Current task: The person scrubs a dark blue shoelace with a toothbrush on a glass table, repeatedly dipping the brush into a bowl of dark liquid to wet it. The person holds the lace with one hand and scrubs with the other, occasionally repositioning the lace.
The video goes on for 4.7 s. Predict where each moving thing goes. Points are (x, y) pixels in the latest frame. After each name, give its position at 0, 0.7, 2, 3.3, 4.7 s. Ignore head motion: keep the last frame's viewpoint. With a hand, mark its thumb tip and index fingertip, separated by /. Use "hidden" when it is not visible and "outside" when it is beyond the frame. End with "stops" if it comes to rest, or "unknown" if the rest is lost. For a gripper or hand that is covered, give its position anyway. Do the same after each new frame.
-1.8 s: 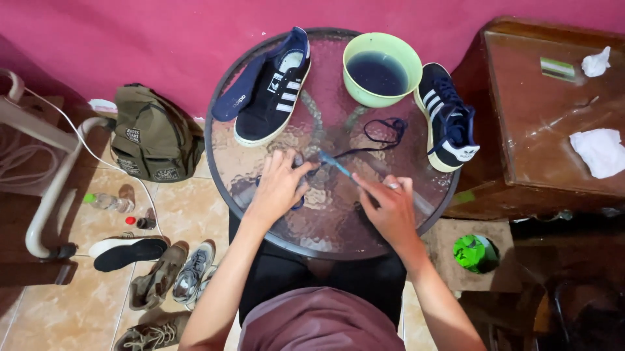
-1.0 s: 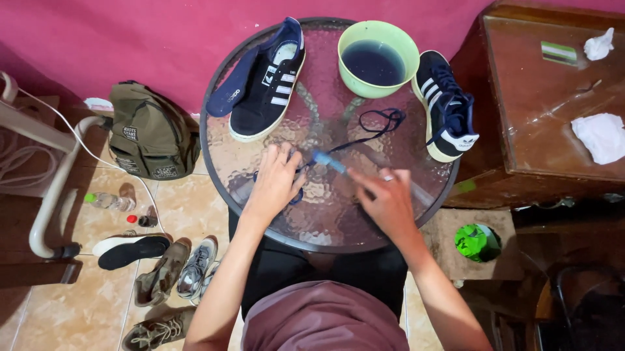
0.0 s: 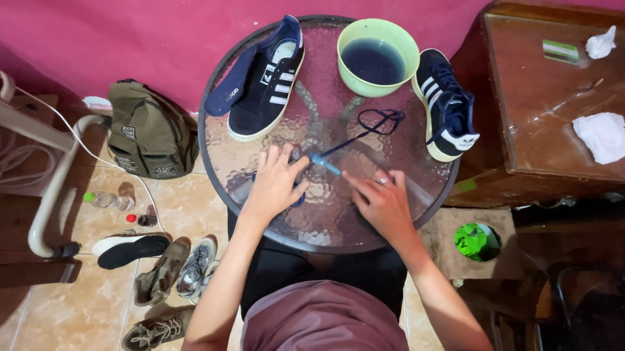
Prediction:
blue toothbrush: (337, 171) (358, 157) (346, 165) (355, 157) (352, 155)
dark blue shoelace: (332, 150) (324, 153) (317, 160) (316, 158) (321, 155)
left hand: (307, 182)/(303, 167) (304, 170)/(292, 166) (303, 174)/(293, 164) (304, 178)/(302, 166) (313, 178)/(310, 166)
right hand: (351, 187)/(344, 178) (373, 174)/(365, 163) (362, 182)/(354, 173) (369, 173)/(359, 161) (367, 175)/(360, 161)

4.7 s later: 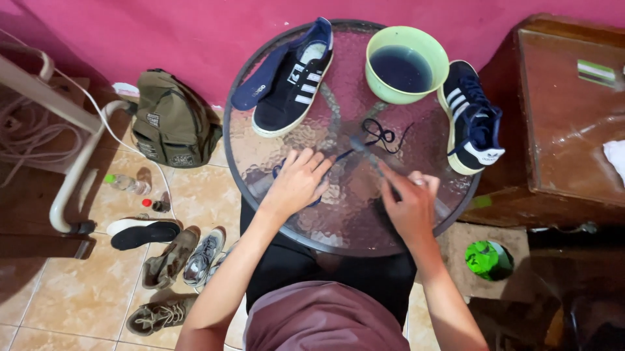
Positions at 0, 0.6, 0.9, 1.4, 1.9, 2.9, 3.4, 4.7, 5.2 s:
blue toothbrush: (372, 160) (359, 170) (383, 162) (362, 172) (385, 163) (375, 118) (500, 79) (353, 159) (373, 158)
dark blue shoelace: (341, 157) (350, 155) (344, 157) (350, 157) (344, 153) (352, 154) (375, 147) (357, 145) (344, 143)
left hand: (331, 179)/(329, 166) (333, 179)/(326, 171) (331, 180)/(323, 168) (334, 183)/(332, 170) (328, 175)/(322, 164) (327, 177)/(325, 166) (324, 175)/(322, 164) (322, 176)/(322, 155) (322, 171)/(317, 159)
right hand: (385, 181)/(380, 166) (373, 189)/(367, 179) (394, 179)/(388, 165) (376, 190)/(369, 182) (397, 181)/(390, 171) (374, 146)/(392, 136) (458, 91)/(471, 104) (362, 182)/(362, 171) (381, 174)/(381, 171)

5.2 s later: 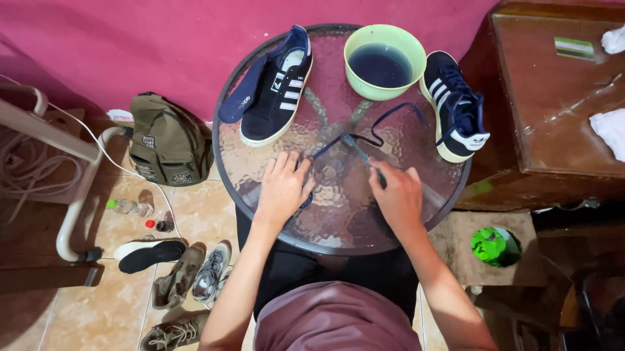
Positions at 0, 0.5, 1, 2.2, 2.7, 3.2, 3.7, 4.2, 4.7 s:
blue toothbrush: (363, 156) (349, 164) (353, 161) (349, 164) (363, 158) (349, 172) (354, 170) (364, 160) (361, 167)
dark blue shoelace: (332, 144) (338, 142) (329, 153) (334, 153) (331, 156) (338, 154) (336, 154) (333, 156) (329, 160)
right hand: (373, 171)/(372, 168) (358, 179)/(358, 173) (365, 177)/(361, 170) (363, 179)/(359, 175) (375, 172)/(371, 166) (362, 186)/(360, 179) (366, 182)/(365, 178) (373, 176)/(373, 169) (371, 180)/(369, 175)

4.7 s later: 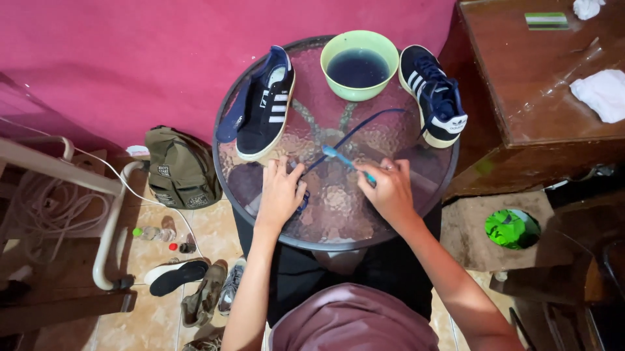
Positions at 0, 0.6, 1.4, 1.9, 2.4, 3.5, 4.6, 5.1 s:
blue toothbrush: (348, 163) (350, 159) (342, 166) (346, 163) (349, 158) (345, 161) (362, 154) (365, 143)
dark blue shoelace: (319, 161) (320, 159) (312, 165) (313, 165) (319, 159) (309, 166) (308, 166) (304, 167)
left hand: (302, 182)/(300, 173) (306, 185)/(303, 174) (305, 180)/(298, 176) (302, 182)/(311, 163) (301, 185)/(311, 169) (306, 181)/(298, 173) (302, 180)/(294, 178) (302, 186)/(293, 179)
right hand: (360, 174)/(357, 169) (362, 171)/(359, 165) (356, 176)/(354, 172) (357, 174)/(357, 171) (360, 169)/(357, 163) (359, 172)/(352, 167) (370, 165)/(369, 159) (375, 159)/(375, 150)

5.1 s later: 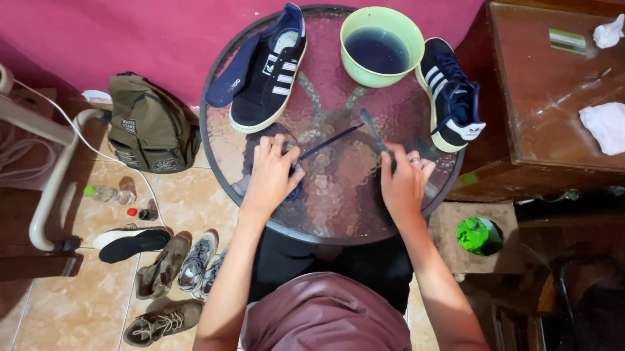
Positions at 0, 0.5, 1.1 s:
blue toothbrush: (377, 137) (388, 125) (391, 101)
dark blue shoelace: (308, 153) (283, 172) (291, 163)
left hand: (301, 172)/(293, 164) (254, 171)/(255, 148) (272, 140)/(278, 132)
right hand: (383, 156)/(385, 146) (402, 145)/(397, 131) (327, 157)/(324, 146)

